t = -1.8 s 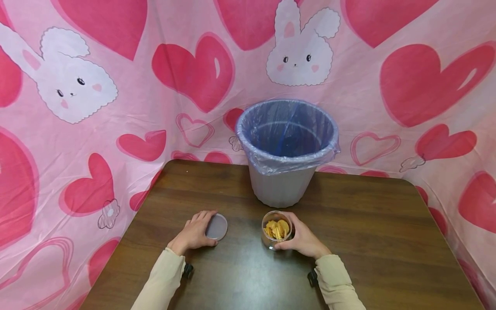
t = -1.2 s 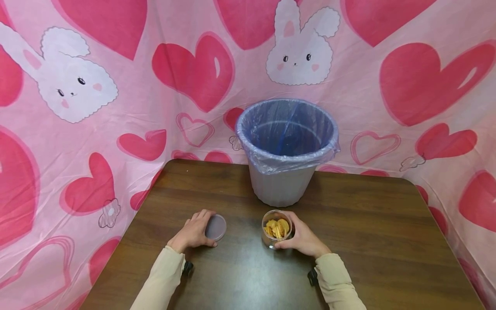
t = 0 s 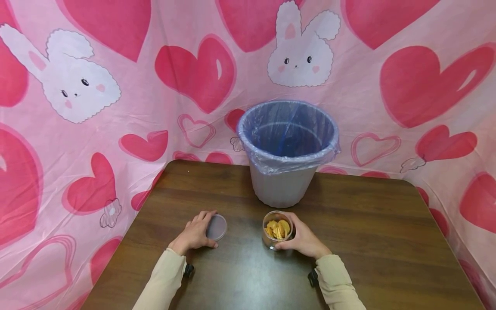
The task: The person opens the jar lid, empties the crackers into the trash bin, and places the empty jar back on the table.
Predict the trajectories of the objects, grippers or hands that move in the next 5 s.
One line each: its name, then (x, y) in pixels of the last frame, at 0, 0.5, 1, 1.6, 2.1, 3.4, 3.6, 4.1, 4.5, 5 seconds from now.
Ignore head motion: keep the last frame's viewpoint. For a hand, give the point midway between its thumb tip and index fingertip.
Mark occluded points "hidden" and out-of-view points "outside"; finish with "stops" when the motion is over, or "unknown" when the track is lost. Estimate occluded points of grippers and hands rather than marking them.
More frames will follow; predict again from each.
right hand: (278, 232) (278, 233) (278, 233) (278, 232) (284, 232) (298, 225) (289, 229) (279, 233) stops

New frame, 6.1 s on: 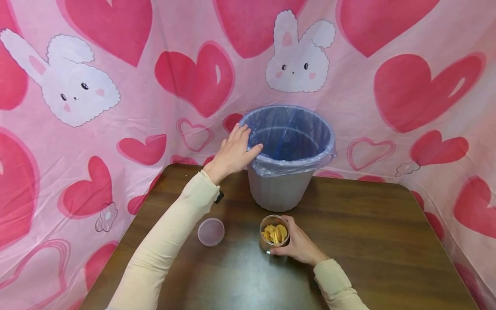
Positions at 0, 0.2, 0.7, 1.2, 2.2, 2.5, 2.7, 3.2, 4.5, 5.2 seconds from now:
clear plastic jar: (274, 234) (274, 234) (275, 235) (279, 233) (295, 218) (299, 217) (303, 215) (315, 210) (344, 192) (354, 172)
round golden crackers: (274, 234) (274, 234) (275, 235) (279, 233) (295, 218) (299, 217) (304, 215) (316, 212) (344, 194) (355, 176)
right hand: (275, 237) (275, 237) (275, 237) (280, 235) (297, 219) (300, 217) (304, 214) (318, 207) (348, 186) (358, 166)

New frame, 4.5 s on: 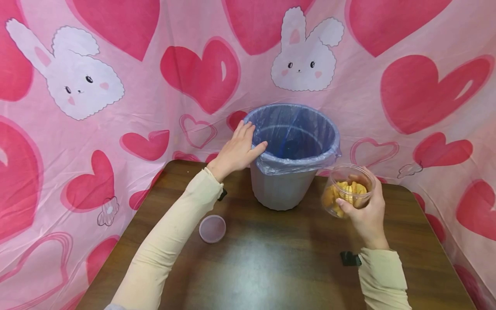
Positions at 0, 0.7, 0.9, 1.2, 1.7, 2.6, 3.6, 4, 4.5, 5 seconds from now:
clear plastic jar: (348, 192) (360, 173) (361, 167) (361, 160) (358, 143) (343, 129) (337, 125) (334, 126) (331, 127) (328, 127)
round golden crackers: (348, 195) (360, 176) (362, 171) (363, 162) (359, 146) (348, 135) (342, 133) (340, 132) (332, 132) (328, 133)
right hand: (353, 186) (363, 166) (364, 161) (363, 153) (360, 135) (344, 125) (339, 122) (337, 123) (334, 126) (330, 125)

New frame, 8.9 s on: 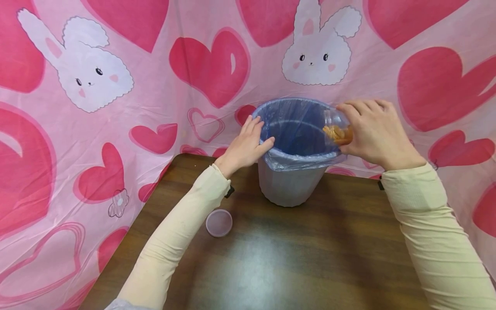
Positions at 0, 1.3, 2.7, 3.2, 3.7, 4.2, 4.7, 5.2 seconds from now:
round golden crackers: (338, 134) (340, 133) (335, 132) (325, 136) hidden hidden hidden hidden

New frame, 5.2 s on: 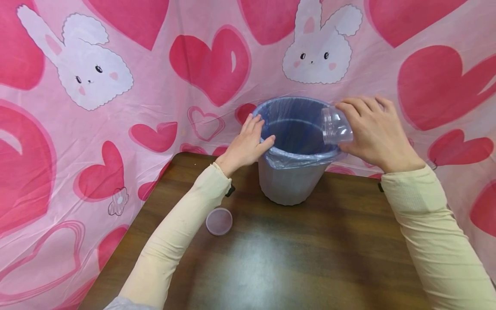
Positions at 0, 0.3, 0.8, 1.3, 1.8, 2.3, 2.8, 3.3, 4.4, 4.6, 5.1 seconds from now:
clear plastic jar: (338, 126) (339, 127) (341, 130) (342, 133) (346, 138) (348, 145) (350, 157) (350, 174) (329, 195) (323, 198) (312, 204)
right hand: (343, 125) (344, 127) (347, 130) (348, 132) (353, 138) (354, 144) (355, 156) (352, 173) (331, 193) (325, 196) (313, 204)

